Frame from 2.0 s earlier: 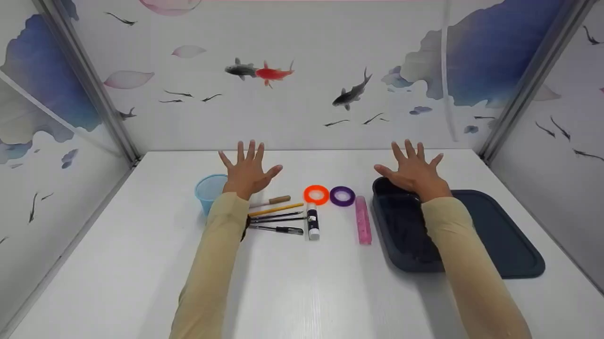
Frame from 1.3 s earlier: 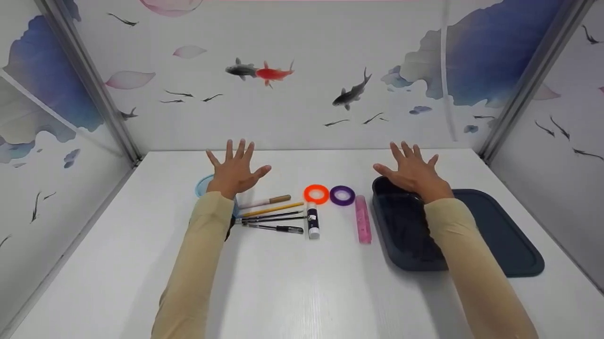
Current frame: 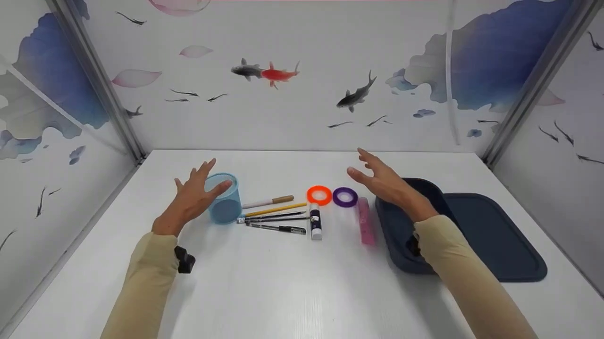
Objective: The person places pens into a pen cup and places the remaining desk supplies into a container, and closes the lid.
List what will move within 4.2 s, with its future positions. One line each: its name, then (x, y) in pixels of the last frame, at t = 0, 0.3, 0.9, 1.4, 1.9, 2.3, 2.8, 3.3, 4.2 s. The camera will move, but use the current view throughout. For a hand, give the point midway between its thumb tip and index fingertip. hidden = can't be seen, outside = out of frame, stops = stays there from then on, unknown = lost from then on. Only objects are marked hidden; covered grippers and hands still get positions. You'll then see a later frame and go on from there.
left hand: (227, 173) (224, 175) (222, 183) (221, 188) (221, 191) (224, 193) unknown
right hand: (357, 162) (342, 166) (316, 181) (303, 197) (297, 208) (292, 213) (289, 220) (288, 223) (288, 229)

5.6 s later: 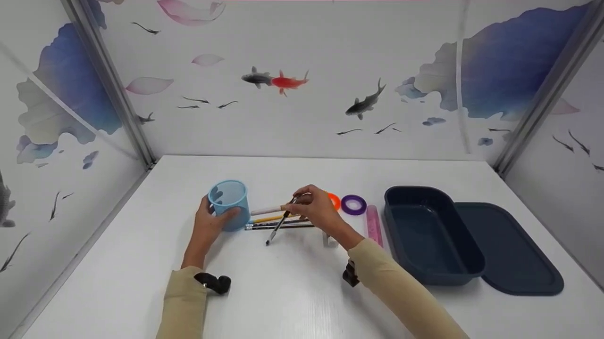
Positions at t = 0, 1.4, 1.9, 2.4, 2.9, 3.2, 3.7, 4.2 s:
black and clear gel pen: (281, 220) (261, 174) (248, 180) (240, 195) stops
right hand: (294, 203) (276, 157) (267, 165) (260, 178) (258, 185) (270, 189) (294, 204) (298, 215)

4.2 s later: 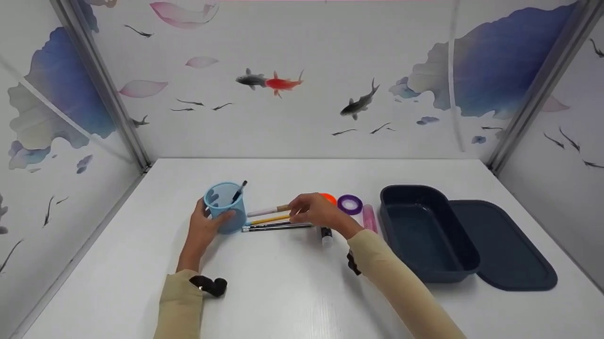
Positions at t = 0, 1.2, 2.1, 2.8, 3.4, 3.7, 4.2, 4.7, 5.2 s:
black pencil: (278, 228) (277, 230) (274, 220) (277, 211) (262, 180) (258, 173) (250, 174) (248, 186) (239, 194)
right hand: (295, 216) (296, 227) (289, 209) (286, 188) (275, 161) (276, 152) (270, 156) (269, 169) (261, 181)

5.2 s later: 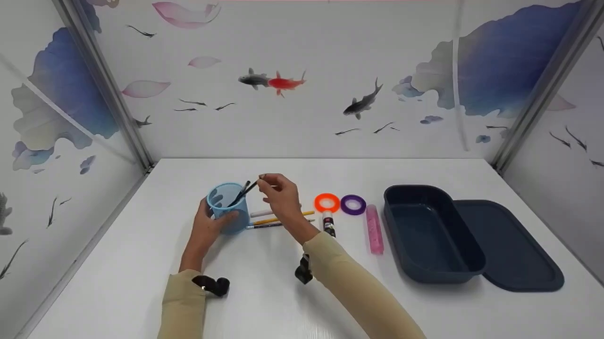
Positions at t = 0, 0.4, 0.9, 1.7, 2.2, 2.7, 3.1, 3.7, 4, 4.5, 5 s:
black pencil: (278, 224) (278, 224) (278, 224) (278, 224) (278, 224) (278, 224) (281, 225) (280, 218) (281, 213) (277, 216) (264, 198)
right hand: (264, 181) (266, 187) (284, 198) (294, 211) (296, 215) (298, 220) (298, 222) (296, 211) (293, 202) (288, 187) (280, 178)

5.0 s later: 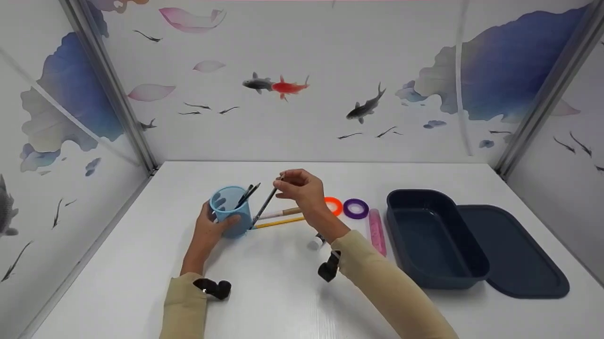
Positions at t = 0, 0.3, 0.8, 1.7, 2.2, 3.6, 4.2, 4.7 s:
black pencil: (267, 202) (260, 191) (263, 186) (246, 198) stops
right hand: (283, 181) (281, 172) (285, 166) (269, 180) (274, 186) (304, 216) stops

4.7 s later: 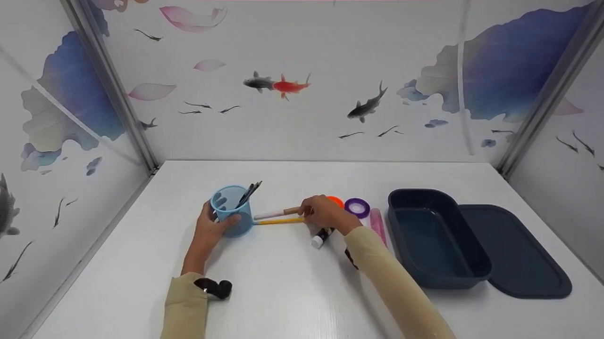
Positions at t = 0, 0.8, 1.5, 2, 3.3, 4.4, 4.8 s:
yellow pencil: (287, 220) (296, 207) (287, 205) (279, 185) (257, 186) (244, 200) (245, 199)
right hand: (307, 219) (312, 198) (304, 184) (301, 170) (276, 172) (263, 193) (277, 193)

